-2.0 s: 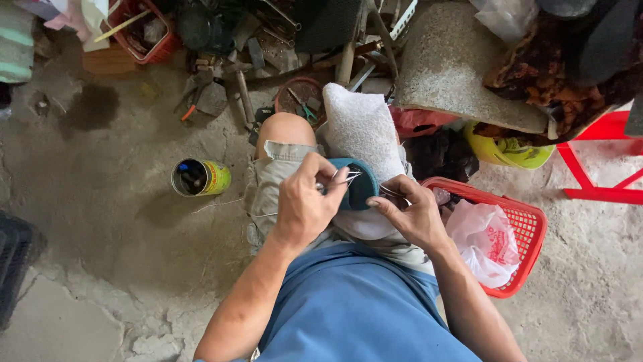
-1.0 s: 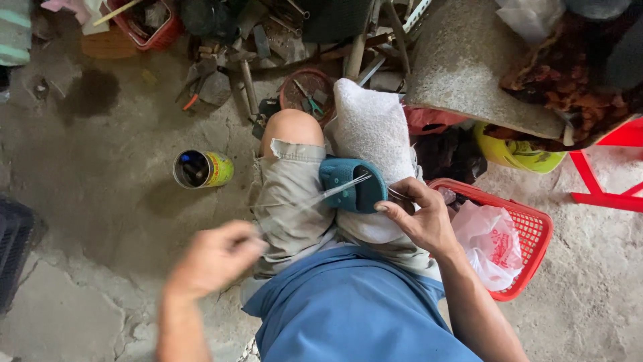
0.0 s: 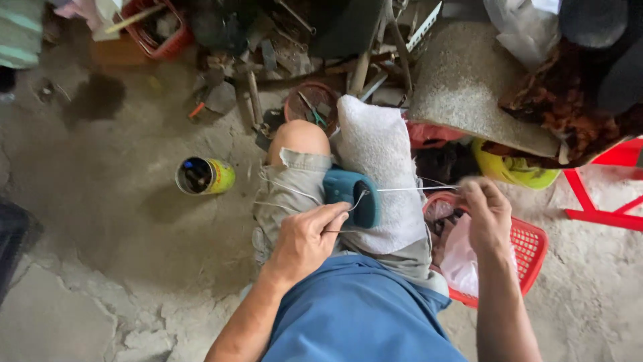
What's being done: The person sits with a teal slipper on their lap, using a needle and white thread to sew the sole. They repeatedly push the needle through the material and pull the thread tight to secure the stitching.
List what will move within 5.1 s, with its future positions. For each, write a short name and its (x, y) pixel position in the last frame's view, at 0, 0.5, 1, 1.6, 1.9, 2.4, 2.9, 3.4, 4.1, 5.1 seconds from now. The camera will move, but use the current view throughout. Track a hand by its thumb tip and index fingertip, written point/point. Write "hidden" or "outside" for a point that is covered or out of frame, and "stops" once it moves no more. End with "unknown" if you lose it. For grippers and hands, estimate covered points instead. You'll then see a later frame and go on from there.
teal slipper: (352, 197) (353, 195) (365, 195) (371, 192) (373, 189) (373, 187) (370, 190) (370, 193) (354, 199) (346, 199)
sewing awl needle: (339, 231) (335, 236) (330, 240) (370, 206) (390, 189) (393, 187) (386, 184) (394, 179) (364, 187) (305, 202)
white thread: (394, 189) (298, 192) (364, 209) (332, 201) (348, 198) (394, 179) (394, 179) (388, 188) (380, 200) (334, 198)
left hand: (348, 215)/(356, 207) (355, 216)/(370, 205) (339, 235)/(355, 228) (258, 220)/(259, 196) (371, 214)/(388, 198) (371, 208)/(389, 194) (362, 197)/(384, 186) (370, 197)/(386, 180) (356, 194)/(348, 195) (307, 211)/(269, 220)
right hand: (471, 184)/(465, 190) (366, 232)/(382, 190) (393, 214)/(397, 206) (406, 201)/(411, 206) (406, 198)/(405, 198) (406, 197)/(406, 199) (390, 200)/(397, 200) (383, 210)/(394, 190) (396, 225)/(386, 218) (379, 210)/(368, 203)

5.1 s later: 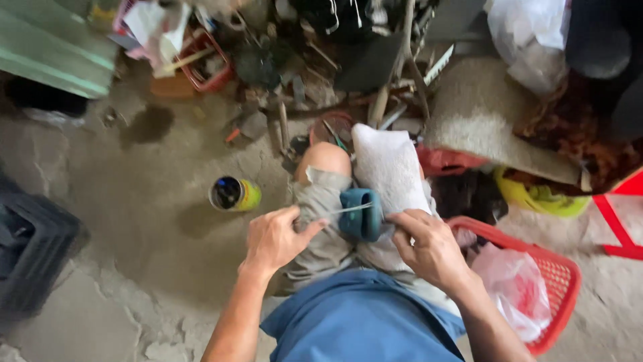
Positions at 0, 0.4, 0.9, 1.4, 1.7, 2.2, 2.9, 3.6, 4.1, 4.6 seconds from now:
teal slipper: (360, 213) (360, 213) (373, 210) (372, 212) (371, 212) (367, 213) (367, 213) (376, 209) (388, 208) (399, 205)
sewing awl needle: (323, 216) (327, 218) (377, 215) (345, 253) hidden hidden hidden (381, 226) (393, 205) (407, 184)
white thread: (350, 209) (359, 206) (364, 206) (369, 218) (298, 222) (371, 219) (364, 200) (309, 215) (385, 183) (403, 169)
left hand: (325, 224)/(290, 232) (346, 219)/(334, 228) (378, 225)/(368, 232) (359, 268)/(353, 268) (216, 256)/(215, 260) (246, 239)/(235, 221) (376, 220)/(384, 214) (378, 214)/(389, 211) (355, 218)/(365, 196) (388, 203)/(402, 190)
right hand: (393, 226)/(383, 219) (447, 253)/(431, 252) (395, 230)/(401, 205) (395, 228)/(399, 207) (395, 228)/(399, 207) (455, 202)/(456, 210) (436, 221)/(434, 244) (394, 232)/(406, 227) (424, 196)/(424, 201) (421, 192)/(422, 199)

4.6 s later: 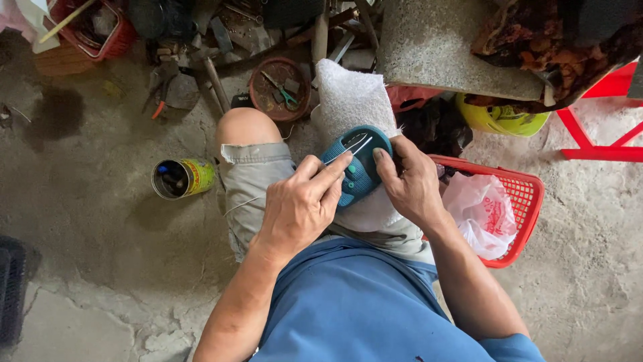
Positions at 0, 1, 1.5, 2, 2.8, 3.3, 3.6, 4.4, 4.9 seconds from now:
teal slipper: (357, 167) (332, 175) (332, 178) (331, 183) (313, 172) (314, 171) (311, 175) (308, 177) (322, 171)
sewing awl needle: (358, 149) (336, 145) (347, 141) (336, 141) (319, 141) (316, 142) (308, 146) (265, 181) (309, 168)
white thread: (347, 150) (347, 150) hidden hidden (353, 139) (348, 141) (331, 151) (317, 154) (308, 150)
left hand: (340, 176)/(354, 157) (310, 166)/(334, 147) (318, 162)/(339, 143) (324, 156)/(333, 145) (306, 145)/(310, 145) (313, 146)/(314, 140) (313, 155)/(305, 146) (285, 180)/(269, 195) (313, 177)/(312, 181)
right hand: (378, 150)/(381, 156) (350, 163)/(355, 146) (343, 170)/(352, 156) (339, 169)/(349, 161) (376, 142)/(378, 117) (356, 149)/(345, 133) (341, 161)/(333, 130) (374, 181)/(360, 178) (329, 173)/(336, 138)

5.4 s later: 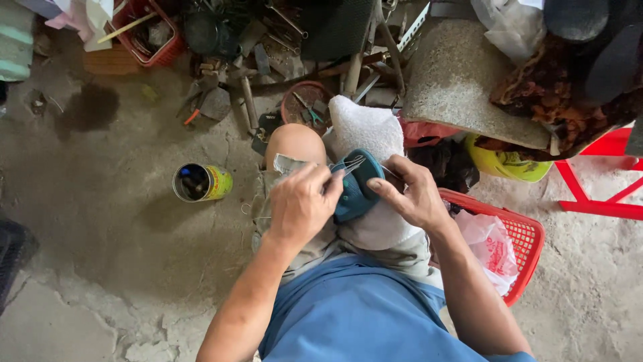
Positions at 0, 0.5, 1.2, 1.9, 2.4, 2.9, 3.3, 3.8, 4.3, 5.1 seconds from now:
teal slipper: (355, 186) (357, 186) (357, 188) (357, 184) (357, 183) (368, 182) (365, 183) (366, 183) (361, 183) (316, 181)
sewing awl needle: (344, 174) (340, 181) (350, 190) (357, 198) (354, 198) (365, 181) (374, 166) (376, 164) (374, 161) hidden
white thread: (352, 165) (355, 166) (338, 177) (289, 199) (282, 197) (357, 169) (306, 191) (306, 191) (306, 191) hidden
left hand: (344, 175)/(324, 190) (345, 191)/(347, 183) (206, 225)/(198, 211) (358, 190)/(365, 183) (356, 187)/(369, 174) (351, 193)/(359, 167) (353, 194)/(368, 176) (357, 188)/(373, 171) (348, 178)/(373, 164) (305, 159)/(324, 153)
right hand: (372, 182)/(380, 178) (373, 185)/(389, 191) (435, 156)/(435, 175) (380, 173)/(380, 154) (371, 203)/(378, 162) (386, 182)/(390, 179) (389, 172)/(391, 178) (390, 173)/(391, 180) (380, 179)/(389, 179) (387, 165)/(404, 138)

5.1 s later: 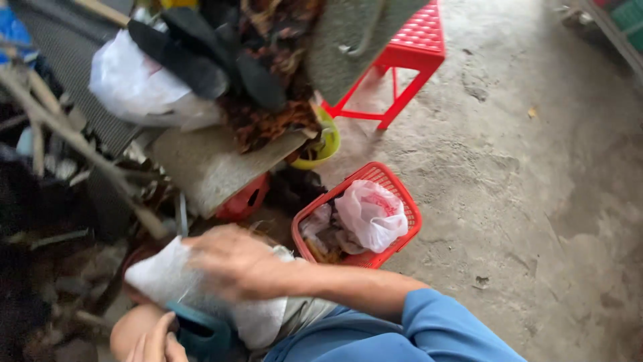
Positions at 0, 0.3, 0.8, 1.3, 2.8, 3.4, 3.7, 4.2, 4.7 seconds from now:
teal slipper: (203, 330) (200, 326) (200, 325) (202, 326) (186, 337) (182, 341) (182, 341) (188, 320) (187, 324)
sewing awl needle: hidden hidden hidden hidden (173, 319) outside outside (184, 338) (180, 354)
white thread: hidden hidden hidden hidden (183, 307) (171, 339) (154, 351) (163, 344) (188, 324)
left hand: (165, 337)/(174, 315) (172, 323)/(170, 317) (176, 322)/(174, 315) (174, 321)/(175, 314) (174, 335)/(170, 333) outside outside (194, 343)/(200, 350) (205, 353)/(209, 353)
right hand: (205, 287)/(188, 264) (214, 306)/(213, 306) (203, 300)/(189, 294) (199, 303)/(174, 291) (202, 300)/(174, 294) (216, 313)/(198, 324) (224, 315)/(227, 324) (217, 309)/(209, 292) (214, 306)/(210, 290)

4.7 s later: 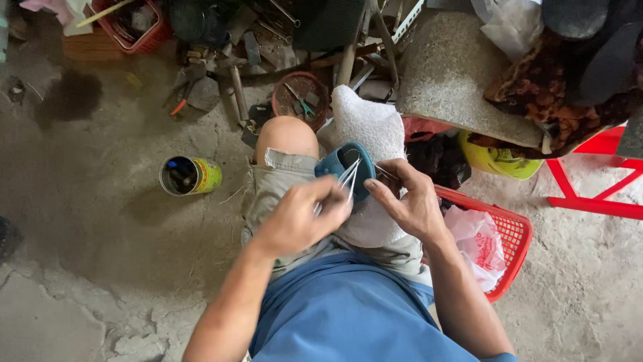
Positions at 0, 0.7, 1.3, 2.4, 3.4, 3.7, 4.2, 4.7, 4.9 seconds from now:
teal slipper: (349, 173) (346, 179) (346, 179) (358, 197) (367, 189) (368, 190) (343, 182) (342, 181) (346, 186)
sewing awl needle: (336, 189) (344, 192) (351, 194) hidden (372, 153) (374, 153) (340, 144) (355, 140) (341, 145)
white thread: (351, 174) (286, 186) (285, 194) (354, 179) (265, 191) stops
left hand: (353, 209)/(351, 211) (185, 251)/(182, 247) (343, 189)/(348, 172) (320, 208)/(330, 190) (353, 175)/(367, 158) (353, 174)/(369, 158) (316, 159)/(337, 147) (329, 153)/(349, 144) (316, 160)/(337, 150)
right hand: (369, 182)/(374, 168) (412, 164)/(412, 172) (365, 204)/(381, 157) (385, 160)/(390, 166) (381, 167)/(390, 164) (383, 166)/(390, 163) (351, 160)/(357, 150) (351, 164)/(355, 155) (357, 169)/(361, 153)

